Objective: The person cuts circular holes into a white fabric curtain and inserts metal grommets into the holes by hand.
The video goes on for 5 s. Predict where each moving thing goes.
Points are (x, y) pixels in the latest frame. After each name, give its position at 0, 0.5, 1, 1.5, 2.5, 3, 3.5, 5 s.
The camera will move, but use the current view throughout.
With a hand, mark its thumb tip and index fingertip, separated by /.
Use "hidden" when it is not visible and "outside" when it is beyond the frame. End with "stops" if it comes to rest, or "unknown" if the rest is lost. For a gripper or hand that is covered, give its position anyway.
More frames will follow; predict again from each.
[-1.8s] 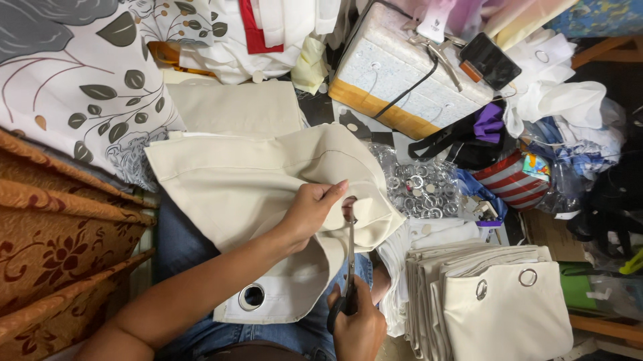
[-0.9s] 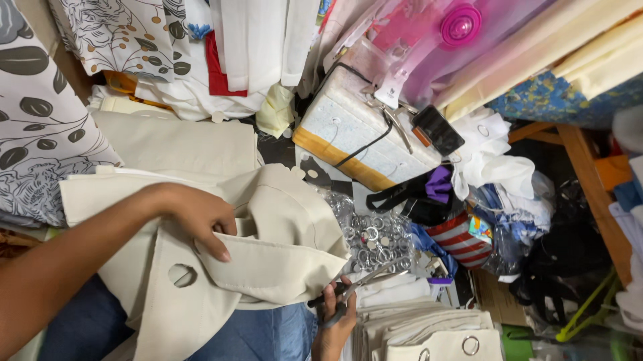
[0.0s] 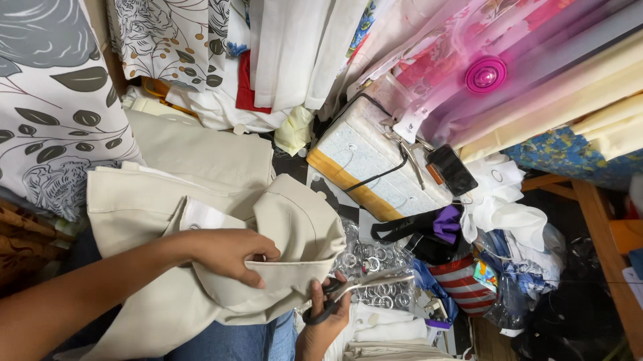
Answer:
cream fabric curtain: (221, 246) (223, 244) (209, 244) (204, 246) (202, 248) (204, 246) (204, 247) (210, 249)
black-handled scissors: (344, 288) (327, 260) hidden hidden outside outside outside outside
left hand: (260, 287)/(261, 275) (277, 288)/(276, 279) (283, 294)/(284, 284) (276, 298)/(284, 287) (274, 310)/(278, 305) (276, 312)/(270, 308) (276, 309)/(270, 306) (274, 301)/(270, 311)
right hand: (317, 283)/(337, 273) (303, 264)/(318, 254) unknown

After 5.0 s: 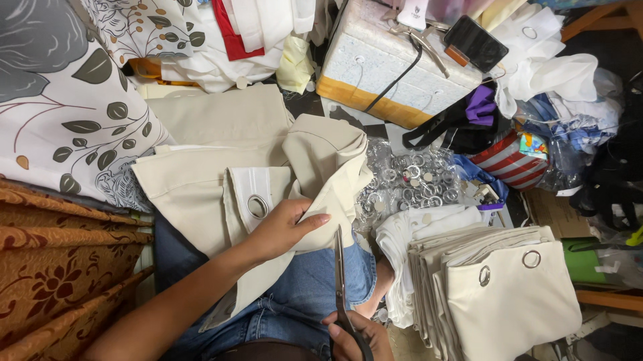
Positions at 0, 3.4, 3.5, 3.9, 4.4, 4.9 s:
black-handled scissors: (341, 299) hidden hidden (408, 274) (405, 269) (399, 268)
left hand: (329, 215)/(329, 226) (335, 244)/(320, 250) (335, 246)/(319, 249) (335, 244)/(320, 247) (344, 227)/(311, 224) (341, 225)/(307, 220)

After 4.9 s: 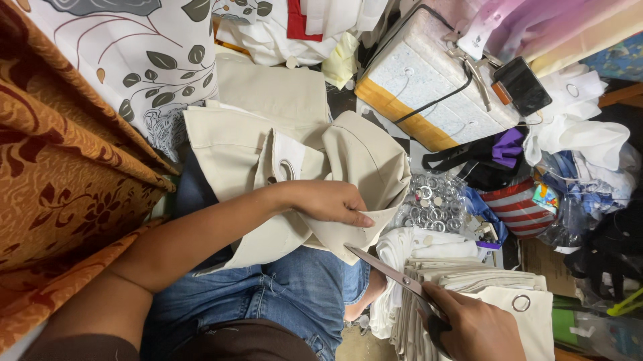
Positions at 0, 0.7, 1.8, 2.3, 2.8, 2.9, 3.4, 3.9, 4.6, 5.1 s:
cream fabric curtain: (296, 175) (299, 181) (309, 184) (306, 187) (305, 182) (304, 182) (305, 184) (304, 183) (309, 185) (316, 185)
black-handled scissors: (407, 282) (400, 288) (383, 298) (371, 298) (355, 294) (353, 294) (349, 295) (339, 298) (330, 301) (332, 307)
left hand: (372, 225)/(339, 213) (373, 219)/(338, 212) (369, 210)/(346, 231) (363, 212)/(345, 233) (357, 222)/(358, 244) (356, 224)/(358, 244) (359, 231)/(341, 253) (361, 238)/(346, 262) (363, 242)/(346, 265) (363, 227)/(363, 249)
right hand: (430, 320)/(427, 287) (409, 318)/(416, 292) (373, 325)/(393, 302) (358, 318)/(371, 305) (335, 313)/(352, 298) (333, 313)/(348, 298) (328, 309)/(344, 297) (317, 306)/(335, 293) (309, 307)/(322, 295) (330, 342)/(309, 317)

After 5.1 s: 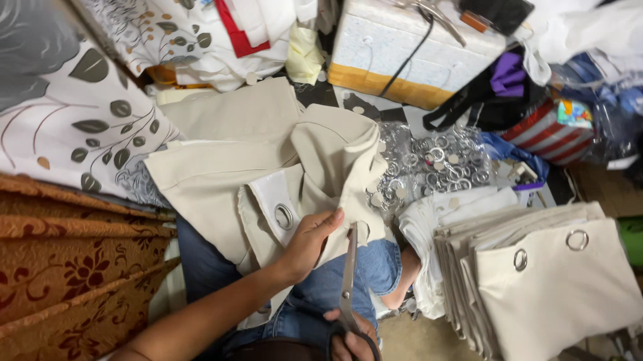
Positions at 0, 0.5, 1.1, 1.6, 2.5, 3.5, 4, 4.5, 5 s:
cream fabric curtain: (279, 186) (261, 187) (278, 193) (280, 203) (269, 195) hidden hidden (279, 190) (289, 178)
black-handled scissors: (346, 299) (412, 280) (389, 254) hidden hidden (390, 228) (390, 228) (390, 228) hidden
left hand: (340, 212)/(348, 233) (327, 206)/(328, 218) (270, 227)/(245, 232) (328, 262)/(353, 240) (260, 161)/(209, 121) unknown
right hand: (352, 334)/(327, 315) (401, 306)/(397, 282) (388, 267)/(397, 261) (342, 128)/(351, 138) (355, 210)/(338, 209) (423, 166)/(425, 162) (365, 171)/(364, 168) (383, 155)/(381, 149) (377, 166)/(385, 160)

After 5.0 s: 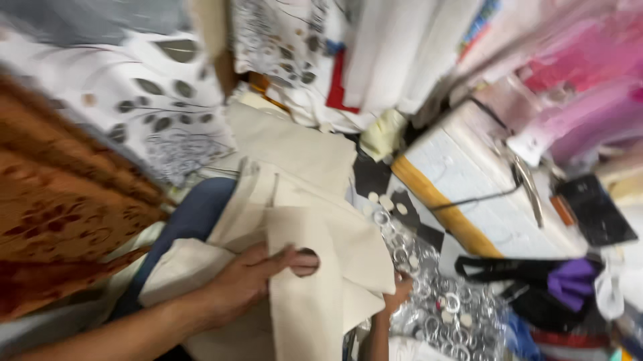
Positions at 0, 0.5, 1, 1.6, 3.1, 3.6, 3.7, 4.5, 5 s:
cream fabric curtain: (286, 256) (248, 261) (230, 258) (261, 256) (275, 253) (253, 270) (258, 267) (270, 265) (273, 273)
metal grommet ring: hidden (325, 253) (286, 271) (256, 251) (262, 149) (257, 148) (266, 149) (297, 163) (294, 149)
metal grommet ring: hidden hidden hidden hidden hidden (328, 265) (332, 249) (339, 227) (325, 244)
left hand: (296, 249)/(318, 261) (272, 250)/(305, 263) (287, 262)/(251, 281) (263, 270)/(269, 250) (267, 156)/(267, 144) (290, 242)/(302, 211) (308, 230)/(312, 212) (328, 199)/(338, 208) (322, 235)/(301, 241)
right hand: (388, 273)/(399, 271) (324, 293)/(320, 248) (299, 270)/(293, 270) (268, 244)/(279, 266) (406, 287)/(406, 283) (337, 263)/(340, 257) (340, 247)/(340, 246) (354, 230)/(355, 232) (330, 245)/(342, 232)

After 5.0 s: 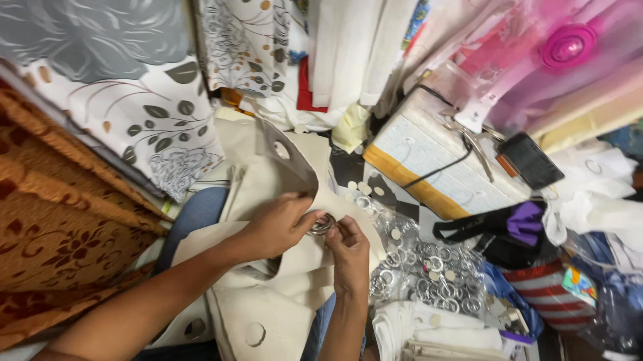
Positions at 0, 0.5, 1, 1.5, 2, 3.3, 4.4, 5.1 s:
cream fabric curtain: (281, 256) (285, 253) (285, 245) (294, 230) (293, 241) (271, 222) (282, 237) (287, 230)
metal grommet ring: (281, 149) (298, 158) (308, 159) (300, 148) hidden hidden hidden hidden
metal grommet ring: (320, 224) (329, 225) (318, 204) (330, 187) (314, 177) (299, 167) (323, 176) (320, 176)
left hand: (318, 213)/(301, 223) (333, 217)/(317, 225) (316, 196)/(306, 198) (283, 256)/(274, 225) (270, 241)/(267, 237) (282, 218)/(287, 232) (287, 249)/(275, 225) (274, 231)/(258, 236)
right hand: (324, 225)/(332, 215) (332, 225)/(333, 229) (318, 213)/(328, 219) (345, 196)/(342, 200) (368, 262)/(374, 260) (295, 245)/(300, 235) (296, 236)/(296, 245) (293, 235)/(295, 250)

